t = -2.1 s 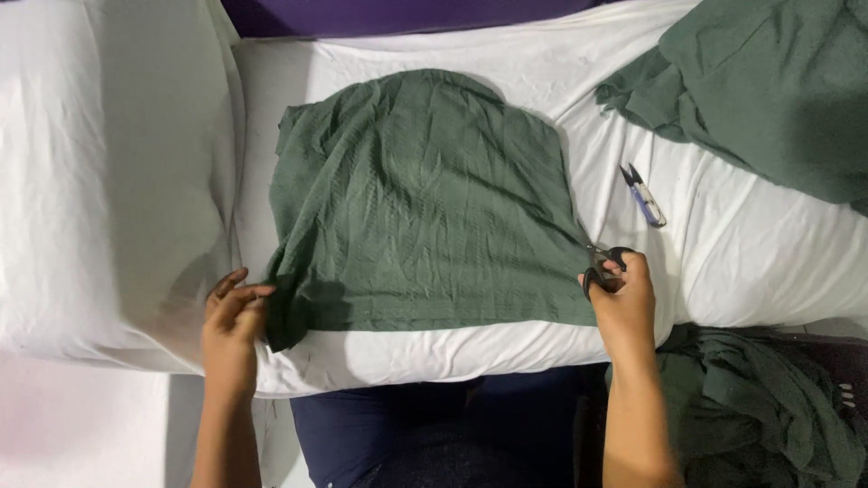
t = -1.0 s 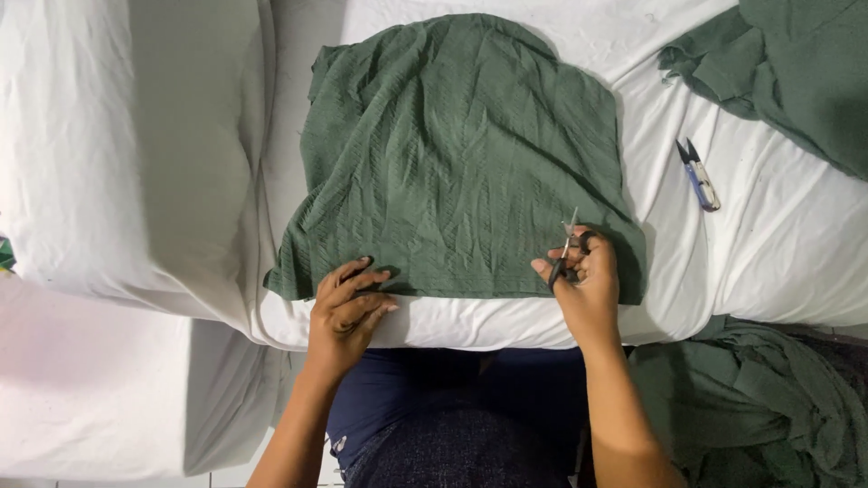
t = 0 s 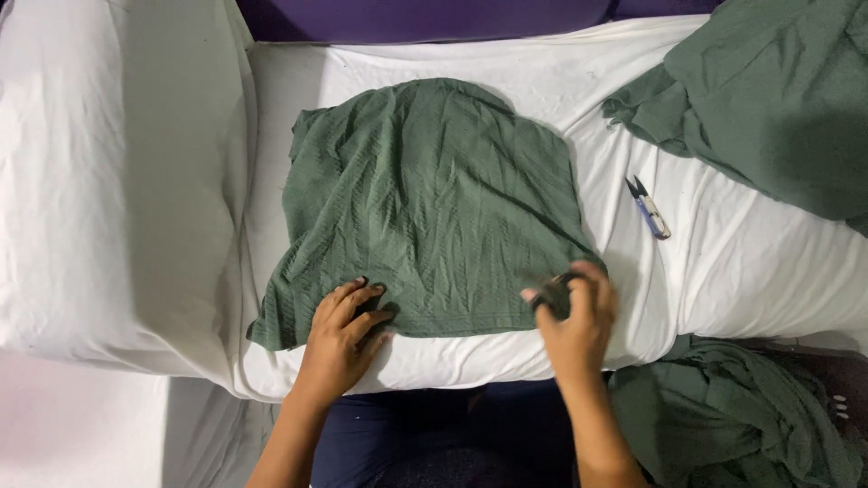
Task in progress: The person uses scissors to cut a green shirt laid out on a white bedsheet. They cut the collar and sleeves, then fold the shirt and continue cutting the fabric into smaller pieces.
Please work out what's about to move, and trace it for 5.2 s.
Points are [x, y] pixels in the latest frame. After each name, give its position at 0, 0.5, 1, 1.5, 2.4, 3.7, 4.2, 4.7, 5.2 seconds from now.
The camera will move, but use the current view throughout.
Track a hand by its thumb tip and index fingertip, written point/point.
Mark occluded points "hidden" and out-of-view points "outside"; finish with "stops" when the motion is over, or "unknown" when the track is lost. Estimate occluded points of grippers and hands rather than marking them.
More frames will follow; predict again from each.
green shirt: [431, 217] [440, 265] [437, 257] [422, 263] [434, 205] [436, 231] [434, 231] [440, 245] [439, 249]
black-handled scissors: [553, 291] [622, 300] [570, 213] [534, 209] [596, 250] [562, 255] [587, 224] [629, 266] [521, 178]
left hand: [392, 332]/[389, 313] [384, 382]/[378, 372] [326, 248]/[317, 240] [305, 227]/[331, 242] [281, 266]/[282, 269] [372, 286]/[375, 259] [365, 249]/[355, 244] [343, 297]/[341, 296] [333, 195]/[315, 179]
right hand: [530, 293]/[559, 289] [602, 315]/[624, 307] [552, 226]/[577, 210] [516, 220]/[534, 222] [565, 260]/[576, 254] [543, 261]/[565, 253] [569, 236]/[604, 224] [612, 283]/[642, 262] [518, 194]/[536, 173]

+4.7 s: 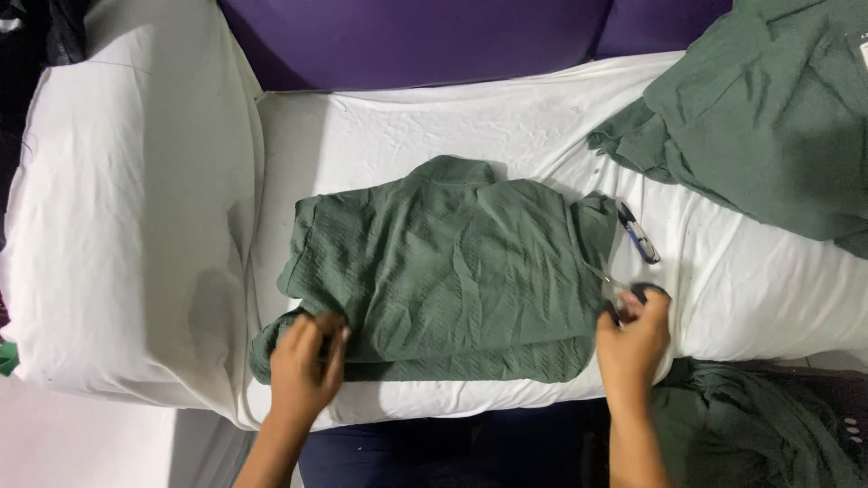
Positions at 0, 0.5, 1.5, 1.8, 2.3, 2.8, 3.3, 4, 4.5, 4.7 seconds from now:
green shirt: [437, 278] [437, 280] [439, 304] [433, 310] stops
black-handled scissors: [621, 294] [513, 212] [570, 280] [546, 314] [505, 311] [512, 316] [505, 323] [475, 283] [514, 320] [494, 318]
left hand: [344, 329]/[342, 328] [336, 232]/[319, 217] [349, 323]/[359, 299] [387, 345]/[387, 315] [405, 339]/[403, 315] [444, 355]/[440, 357] [432, 344]/[436, 317] [405, 299]/[396, 290] [403, 293]/[396, 286] [409, 286]/[407, 284]
right hand: [606, 311]/[633, 290] [511, 227]/[528, 207] [550, 291]/[579, 270] [514, 320]/[540, 302] [478, 314]/[498, 303] [485, 329]/[505, 293] [479, 341]/[505, 288] [458, 295]/[482, 275] [482, 329]/[494, 318] [461, 321]/[483, 301]

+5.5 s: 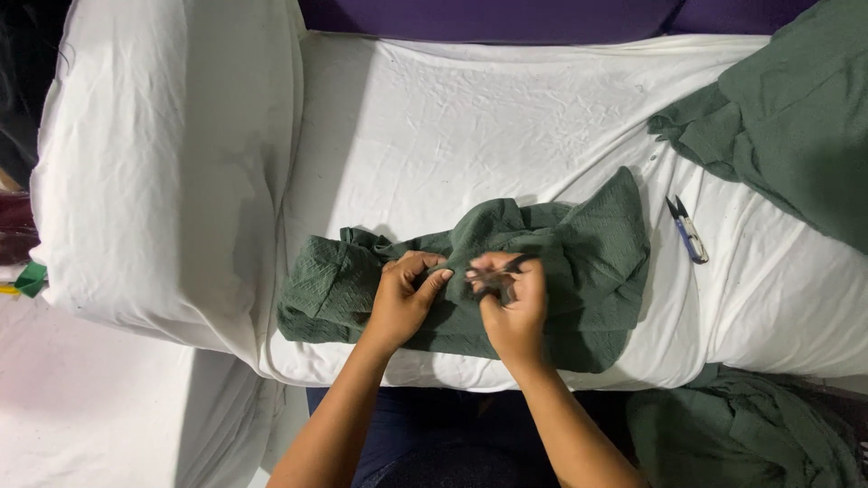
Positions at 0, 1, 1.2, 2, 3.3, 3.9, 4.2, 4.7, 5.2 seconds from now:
green shirt: [464, 287] [461, 293] [466, 290] [466, 288] [477, 283] [483, 283] [486, 282] [478, 285] [477, 281]
black-handled scissors: [496, 277] [488, 265] [516, 279] [483, 329] [464, 321] [460, 311] [462, 310] [610, 280] [593, 293]
left hand: [448, 267]/[448, 261] [448, 277]/[443, 266] [450, 276]/[442, 260] [448, 266]/[448, 265] [444, 268]/[446, 274] [441, 269]/[443, 278] [442, 271]/[446, 280] [451, 300]/[443, 304] [454, 281]/[448, 267]
right hand: [470, 272]/[493, 261] [462, 267]/[483, 256] [493, 277]/[521, 265] [465, 346]/[476, 345] [463, 334]/[454, 358] [465, 314]/[449, 348] [467, 318]/[455, 351] [563, 282]/[573, 277] [559, 290]/[557, 293]

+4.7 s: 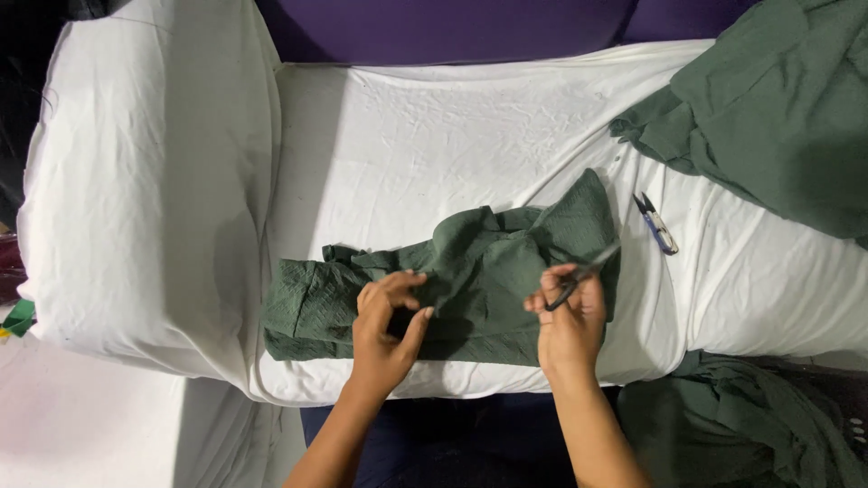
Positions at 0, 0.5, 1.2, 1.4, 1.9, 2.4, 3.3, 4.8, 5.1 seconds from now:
black-handled scissors: [580, 275] [565, 288] [516, 258] [506, 290] [502, 256] [461, 258] [538, 265] [529, 284] [517, 318]
left hand: [430, 304]/[422, 309] [435, 288]/[428, 275] [429, 310]/[430, 313] [402, 322]/[405, 327] [439, 361]/[433, 350] [462, 384]/[451, 374] [398, 302]/[395, 287] [373, 310]/[387, 283] [406, 328]/[407, 295]
right hand: [537, 280]/[546, 275] [534, 288]/[532, 291] [497, 272]/[520, 254] [495, 300]/[515, 288] [474, 282]/[515, 264] [443, 279]/[489, 263] [522, 253]/[549, 255] [510, 290]/[539, 280] [494, 318]/[520, 306]

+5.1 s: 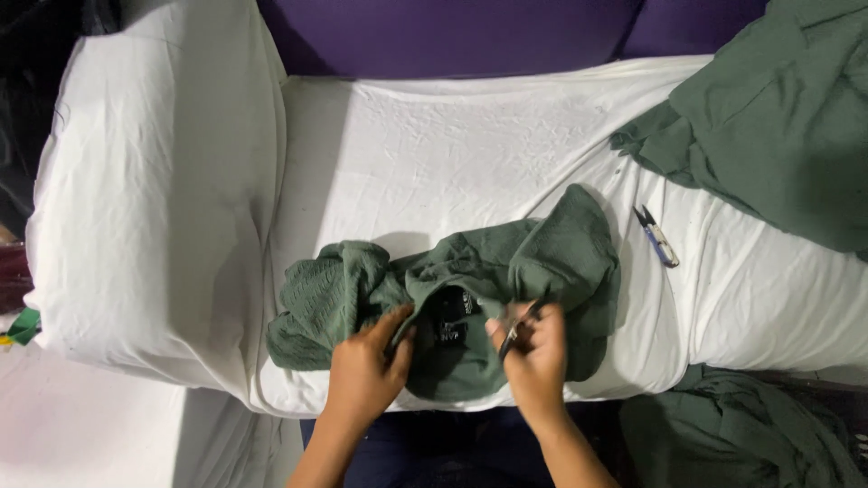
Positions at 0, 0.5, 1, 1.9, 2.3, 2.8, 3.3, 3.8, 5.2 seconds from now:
green shirt: [448, 298] [458, 297] [457, 293] [459, 301] [451, 300] [443, 293] [438, 289] [429, 299] [433, 292]
black-handled scissors: [517, 327] [559, 281] [577, 254] [617, 300] [621, 292] [609, 316] [605, 296] [504, 347] [556, 294]
left hand: [406, 336]/[407, 303] [419, 338]/[421, 298] [471, 347]/[467, 339] [443, 313]/[450, 295] [434, 302]/[438, 302] [392, 284]/[392, 276] [455, 328]/[448, 322] [505, 314]/[499, 289] [411, 295]/[420, 311]
right hand: [494, 327]/[520, 314] [536, 292]/[569, 272] [541, 255]/[585, 250] [584, 297]/[627, 290] [595, 273]/[620, 279] [591, 290]/[600, 299] [580, 296]/[604, 301] [490, 355]/[509, 336] [519, 296]/[545, 279]

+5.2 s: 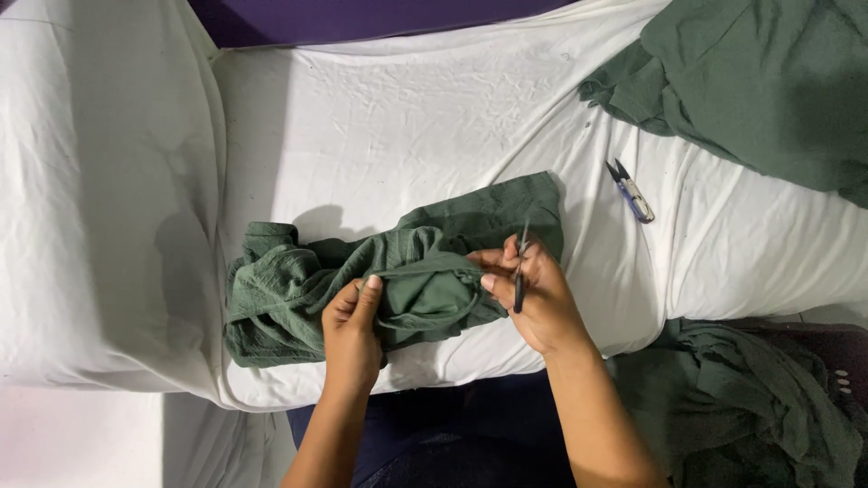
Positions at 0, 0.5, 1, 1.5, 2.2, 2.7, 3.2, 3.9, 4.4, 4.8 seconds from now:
green shirt: [393, 278] [381, 269] [379, 270] [386, 269] [382, 272] [416, 281] [384, 286] [402, 289] [402, 288] [403, 298]
black-handled scissors: [521, 268] [500, 262] [511, 267] [469, 258] [468, 263] [661, 239] [439, 321] [482, 302] [482, 308] [520, 287]
left hand: [373, 282]/[384, 298] [448, 283]/[448, 262] [412, 254]/[423, 264] [431, 271]/[435, 271] [431, 280]/[442, 283] [327, 302]/[304, 286] [384, 349]/[381, 322] [393, 312]/[373, 268] [456, 384]/[449, 352] [386, 375]/[379, 354]
right hand: [483, 274]/[509, 253] [467, 278]/[488, 249] [477, 293]/[502, 245] [445, 271]/[471, 255] [452, 277]/[484, 255] [627, 261]/[658, 254] [418, 328]/[440, 292] [459, 311]/[478, 293] [457, 319]/[474, 301] [481, 299]/[505, 290]

